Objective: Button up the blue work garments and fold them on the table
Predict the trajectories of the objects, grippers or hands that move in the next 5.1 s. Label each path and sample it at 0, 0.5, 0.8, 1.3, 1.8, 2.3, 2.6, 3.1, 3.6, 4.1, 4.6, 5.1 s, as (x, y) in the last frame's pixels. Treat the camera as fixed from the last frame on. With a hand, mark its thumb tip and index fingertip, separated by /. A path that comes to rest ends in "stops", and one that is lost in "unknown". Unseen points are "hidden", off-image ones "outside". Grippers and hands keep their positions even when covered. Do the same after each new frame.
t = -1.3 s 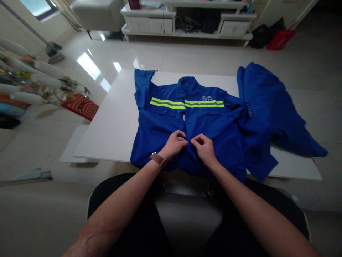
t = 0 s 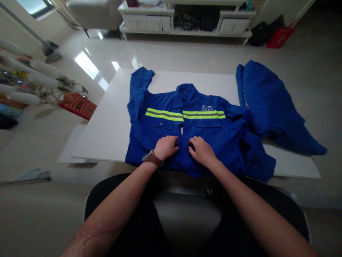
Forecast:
blue work jacket with reflective stripes: (184, 133) (185, 133) (185, 133) (185, 137) (185, 135) (185, 135) (185, 135) (185, 135) (184, 134) (185, 137) (186, 142) (186, 142)
left hand: (179, 148)/(178, 146) (181, 146)/(182, 145) (181, 147)/(182, 144) (181, 151)/(182, 152) (184, 145)/(185, 145) (184, 144)/(186, 144) (191, 140)/(186, 143) (185, 142)/(184, 140) (186, 141)/(182, 135) (176, 139)/(179, 138) (183, 142)/(183, 143) (184, 138)/(185, 139)
right hand: (190, 146)/(188, 145) (185, 150)/(184, 149) (185, 150)/(184, 149) (191, 149)/(190, 144) (191, 142)/(191, 141) (188, 142)/(187, 142) (190, 143)/(186, 143) (189, 142)/(188, 140) (189, 141)/(187, 142) (190, 145)/(188, 142) (189, 149)/(188, 144) (191, 141)/(191, 139)

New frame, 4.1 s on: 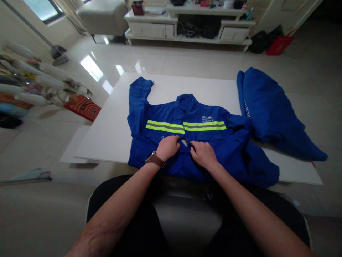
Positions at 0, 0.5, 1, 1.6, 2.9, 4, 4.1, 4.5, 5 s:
left hand: (177, 142)/(180, 141) (184, 145)/(184, 146) (185, 141)/(187, 142) (186, 142)/(188, 143) (186, 141)/(182, 138) stops

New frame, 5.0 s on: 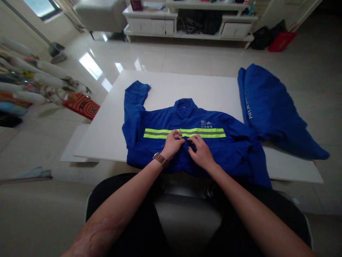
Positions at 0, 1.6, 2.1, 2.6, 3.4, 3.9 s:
blue work jacket with reflective stripes: (185, 143) (183, 145) (185, 145) (181, 143) (161, 132) (157, 131)
left hand: (185, 142)/(181, 136) (174, 148)/(177, 142) (178, 149)/(178, 145) (174, 147)/(175, 134) (167, 135)/(160, 125) (170, 134)/(162, 121)
right hand: (190, 147)/(185, 142) (189, 115)/(191, 108) (194, 124)/(195, 122) (199, 159)/(203, 144) (183, 130)/(186, 115) (252, 177)/(264, 187)

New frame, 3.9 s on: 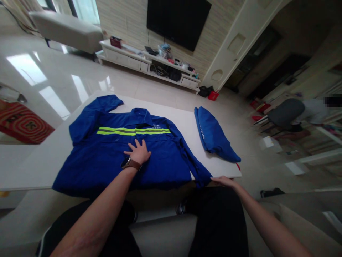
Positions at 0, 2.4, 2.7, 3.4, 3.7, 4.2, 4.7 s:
blue work jacket with reflective stripes: (135, 150) (130, 153) (130, 154) (129, 155) (134, 153) (163, 156) (162, 153)
left hand: (150, 151)/(143, 140) (147, 136)/(147, 136) unknown

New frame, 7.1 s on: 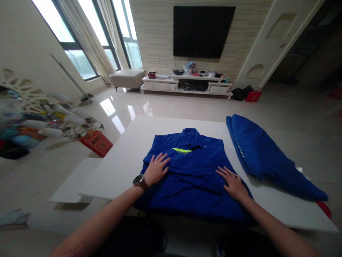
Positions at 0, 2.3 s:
blue work jacket with reflective stripes: (190, 173) outside
left hand: (169, 169)/(173, 159) (89, 229)/(93, 218)
right hand: (227, 184)/(216, 170) outside/(309, 236)

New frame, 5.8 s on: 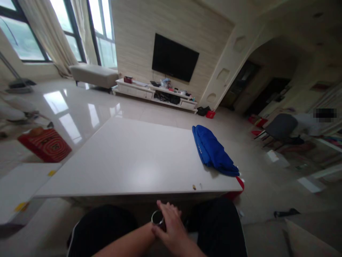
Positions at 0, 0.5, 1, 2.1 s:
blue work jacket with reflective stripes: (215, 148) (215, 148) (215, 148) (206, 152)
pile of folded blue garments: (206, 153) (206, 153) (206, 153) (193, 155)
right hand: (154, 231)/(156, 202) (154, 228)/(154, 206) (180, 195)/(180, 183) (191, 167)/(187, 162)

